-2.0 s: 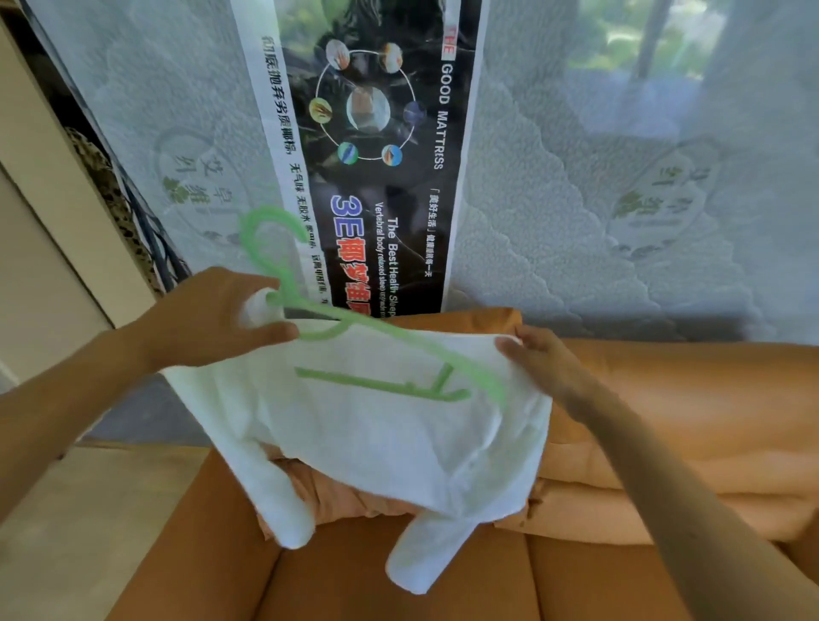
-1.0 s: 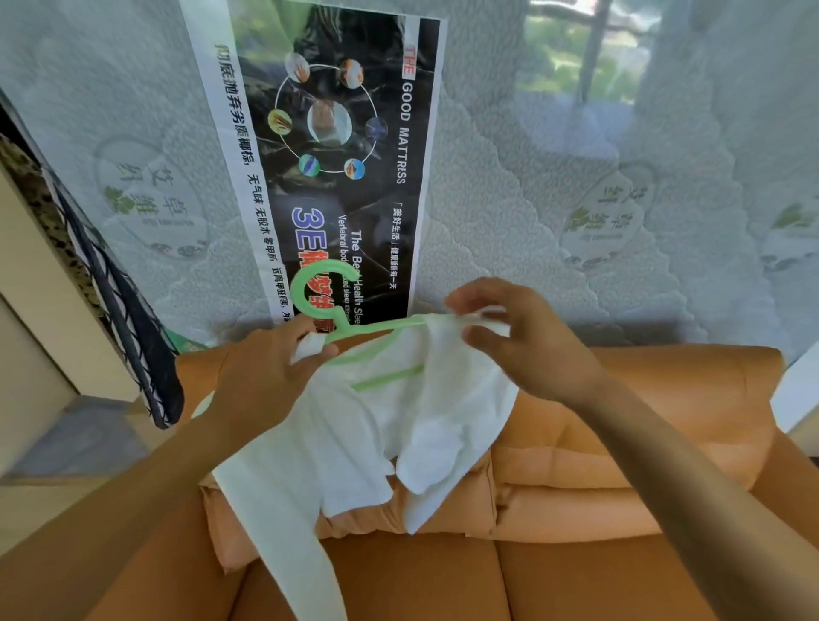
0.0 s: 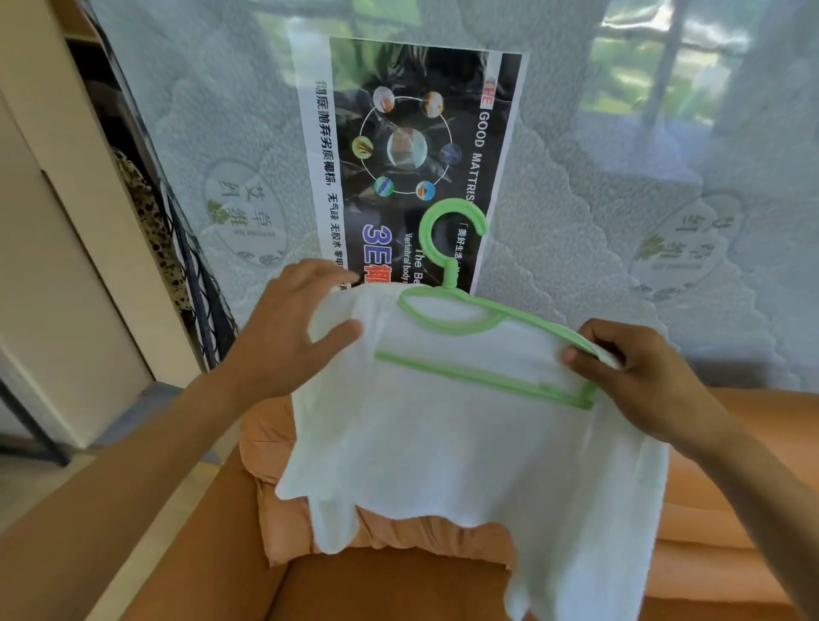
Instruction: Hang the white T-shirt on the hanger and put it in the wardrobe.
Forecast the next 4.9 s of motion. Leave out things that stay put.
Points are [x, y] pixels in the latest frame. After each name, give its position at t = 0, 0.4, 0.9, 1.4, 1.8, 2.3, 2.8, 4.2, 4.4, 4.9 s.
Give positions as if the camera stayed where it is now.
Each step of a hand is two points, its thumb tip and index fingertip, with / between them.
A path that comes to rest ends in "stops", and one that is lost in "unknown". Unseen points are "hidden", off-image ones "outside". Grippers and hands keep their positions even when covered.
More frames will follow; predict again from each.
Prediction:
white long-sleeved shirt: [473, 435] [465, 442] [453, 435] [459, 407] [476, 396] [456, 451] [451, 461] [434, 442] [450, 459] [327, 584]
green plastic hanger: [450, 297] [435, 319] [481, 319] [434, 270] [476, 244] [410, 318] [420, 325] [455, 325] [432, 351] [202, 435]
left hand: [359, 325]/[360, 287] [396, 315]/[389, 326] [430, 314]/[422, 316] [360, 272]/[350, 295] [308, 265]/[315, 291] [385, 301]/[372, 326] [432, 314]/[387, 335] [419, 338]/[422, 351] [396, 364]/[394, 378] [149, 433]/[162, 454]
right hand: [561, 352]/[588, 374] [584, 361]/[595, 361] [518, 296]/[518, 314] [587, 304]/[619, 336] [629, 302]/[644, 331] [548, 318]/[576, 344] [511, 352]/[545, 378] [572, 340]/[577, 303] [561, 361]/[546, 352] [412, 472]/[387, 476]

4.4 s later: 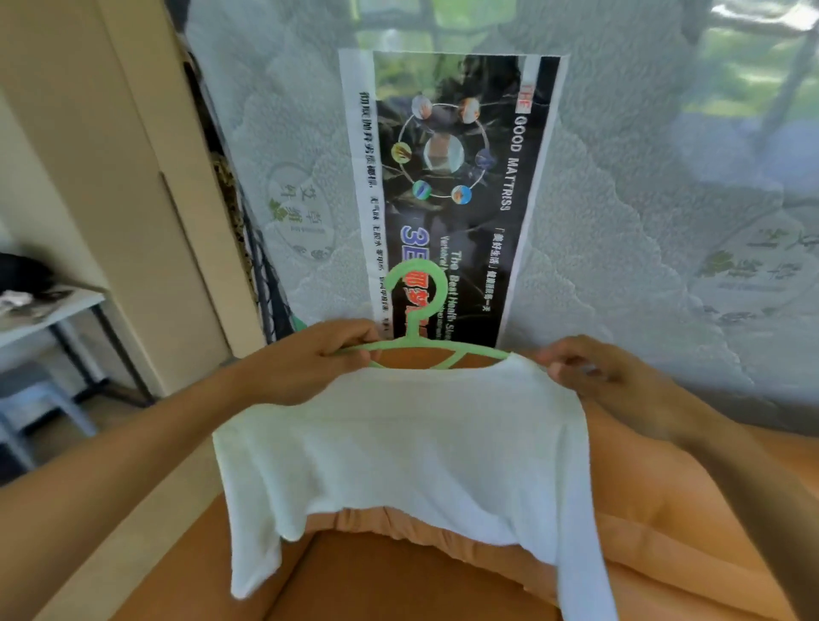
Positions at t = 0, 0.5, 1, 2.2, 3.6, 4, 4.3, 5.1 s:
white long-sleeved shirt: [416, 448] [297, 510] outside outside [104, 263] [184, 244] [219, 233] [283, 201]
green plastic hanger: [415, 346] [187, 387] outside outside [47, 179] [137, 170] [179, 162] [257, 147]
left hand: [375, 353]/[372, 365] [164, 381]/[172, 399] outside outside [26, 199]/[35, 204] [118, 187]/[126, 191] [162, 176]/[169, 181] [255, 158]/[256, 156]
right hand: [548, 371]/[537, 361] [338, 441]/[326, 444] outside outside [59, 208]/[56, 215] [143, 191]/[145, 198] [183, 181]/[183, 187] [265, 162]/[265, 166]

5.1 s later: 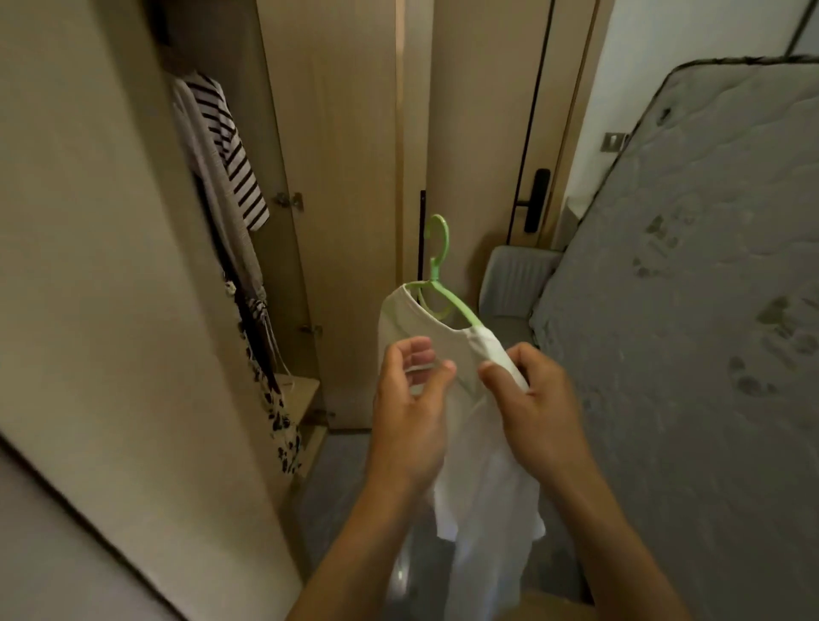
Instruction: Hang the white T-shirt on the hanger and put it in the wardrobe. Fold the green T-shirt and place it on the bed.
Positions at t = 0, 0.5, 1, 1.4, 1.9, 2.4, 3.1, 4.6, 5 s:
white long-sleeved shirt: [473, 442] [412, 349] [340, 250] [274, 195] [121, 127] [19, 141] [114, 165] hidden hidden
green plastic hanger: [434, 287] [363, 222] [298, 168] [208, 110] outside outside outside hidden hidden
left hand: [446, 355]/[436, 336] [405, 317]/[391, 304] [306, 233]/[300, 228] [221, 183]/[214, 179] [12, 71]/[2, 71] outside [12, 68]/[13, 68] outside outside
right hand: [484, 363]/[492, 384] [412, 264]/[424, 279] [356, 197]/[373, 204] [266, 142]/[288, 155] outside outside outside outside unknown

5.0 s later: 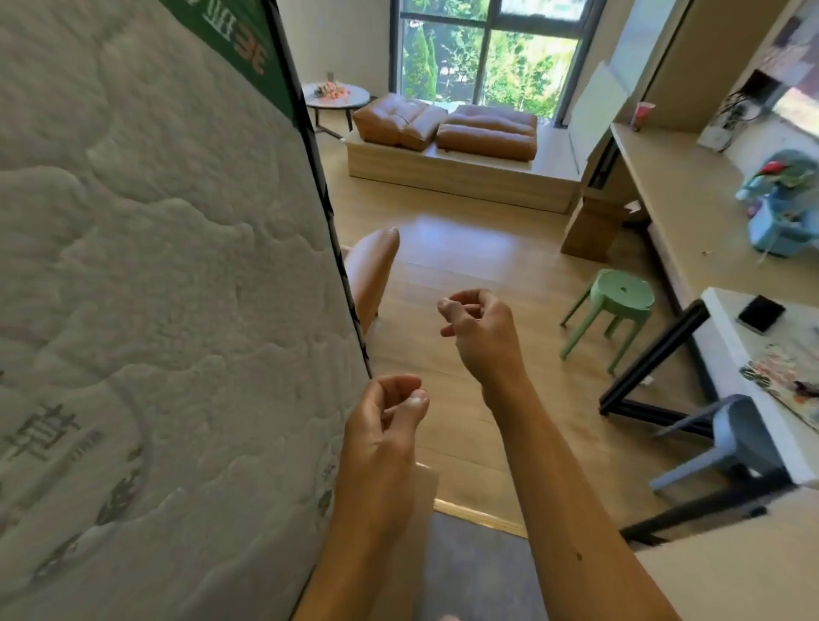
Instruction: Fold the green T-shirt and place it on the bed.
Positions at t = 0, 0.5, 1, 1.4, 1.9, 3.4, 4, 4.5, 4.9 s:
left hand: [415, 387]/[426, 380] [471, 247]/[467, 253] [529, 143]/[532, 145] [511, 113]/[515, 113] [474, 74]/[478, 74] [270, 20]/[273, 21] outside outside outside
right hand: [443, 295]/[448, 301] [464, 223]/[462, 228] [538, 153]/[536, 157] [519, 122]/[518, 126] [485, 82]/[484, 85] [272, 29]/[271, 30] [181, 5]/[181, 5] outside outside

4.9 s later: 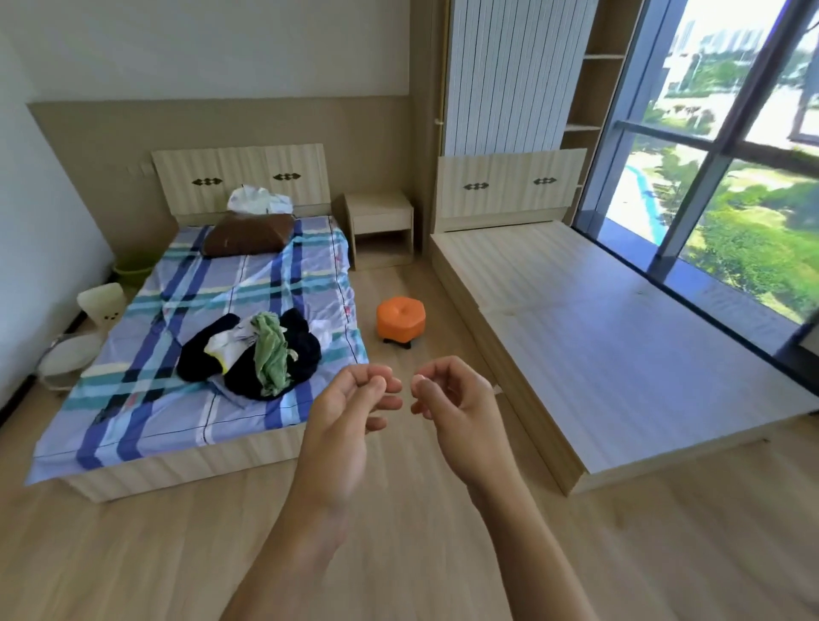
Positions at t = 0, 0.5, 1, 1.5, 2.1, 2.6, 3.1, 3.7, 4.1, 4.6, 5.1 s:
green T-shirt: [270, 352] [270, 352] [270, 352] [270, 352] [270, 352] [270, 352] [270, 352] [270, 352] [270, 352] [262, 343] [287, 286]
left hand: [381, 382]/[396, 378] [438, 204]/[444, 209] [425, 167]/[428, 172] [379, 160]/[380, 163] [323, 151]/[327, 149] [284, 160]/[287, 156] [289, 172]/[287, 178] [298, 262]/[297, 265] [286, 294]/[284, 295] [269, 323]/[268, 324] [289, 266]/[290, 265]
right hand: [417, 380]/[415, 386] [453, 222]/[452, 223] [439, 173]/[440, 178] [397, 164]/[396, 165] [338, 149]/[338, 151] [294, 166]/[296, 167] [286, 185]/[287, 184] [290, 269]/[291, 268] [282, 296]/[283, 295] [284, 288]/[284, 289] [303, 266]/[296, 264]

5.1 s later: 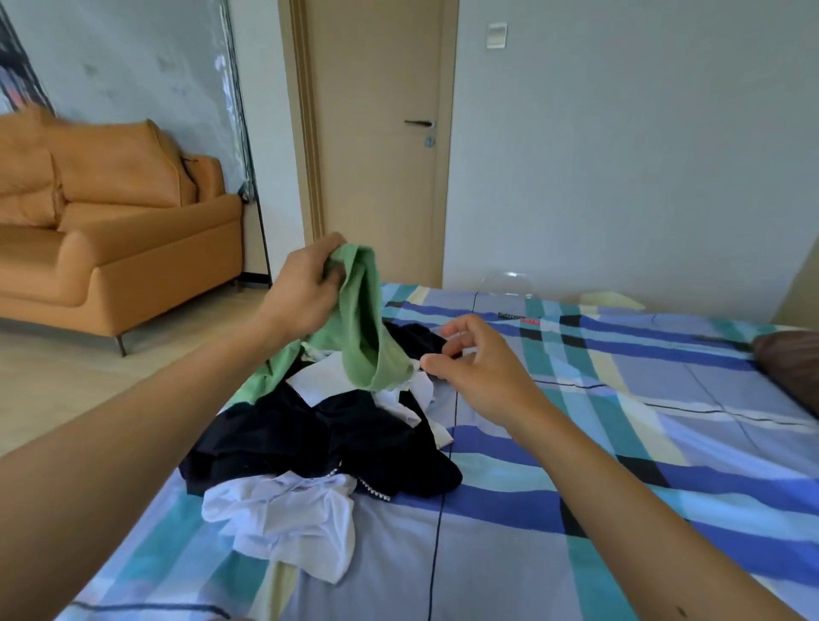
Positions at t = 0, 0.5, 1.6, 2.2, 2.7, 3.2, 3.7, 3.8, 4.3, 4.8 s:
green T-shirt: [346, 327] [465, 433] [509, 406] [498, 466] [468, 422] [482, 442] [493, 412] [512, 408] [596, 373] [635, 309]
left hand: [333, 266]/[341, 271] [494, 234]/[475, 244] [476, 255]/[456, 278] [589, 322]/[557, 313] [491, 197]/[499, 199] [447, 202]/[443, 234] [408, 170]/[416, 196] [413, 168]/[428, 192] [499, 105]/[456, 144] [527, 74]/[487, 116]
right hand: [422, 356]/[437, 335] [511, 296]/[502, 303] [792, 275]/[763, 317] [603, 307]/[627, 297] [589, 522]/[603, 507] [697, 445]/[706, 429] [756, 329]/[801, 321] [764, 302]/[807, 302] outside outside

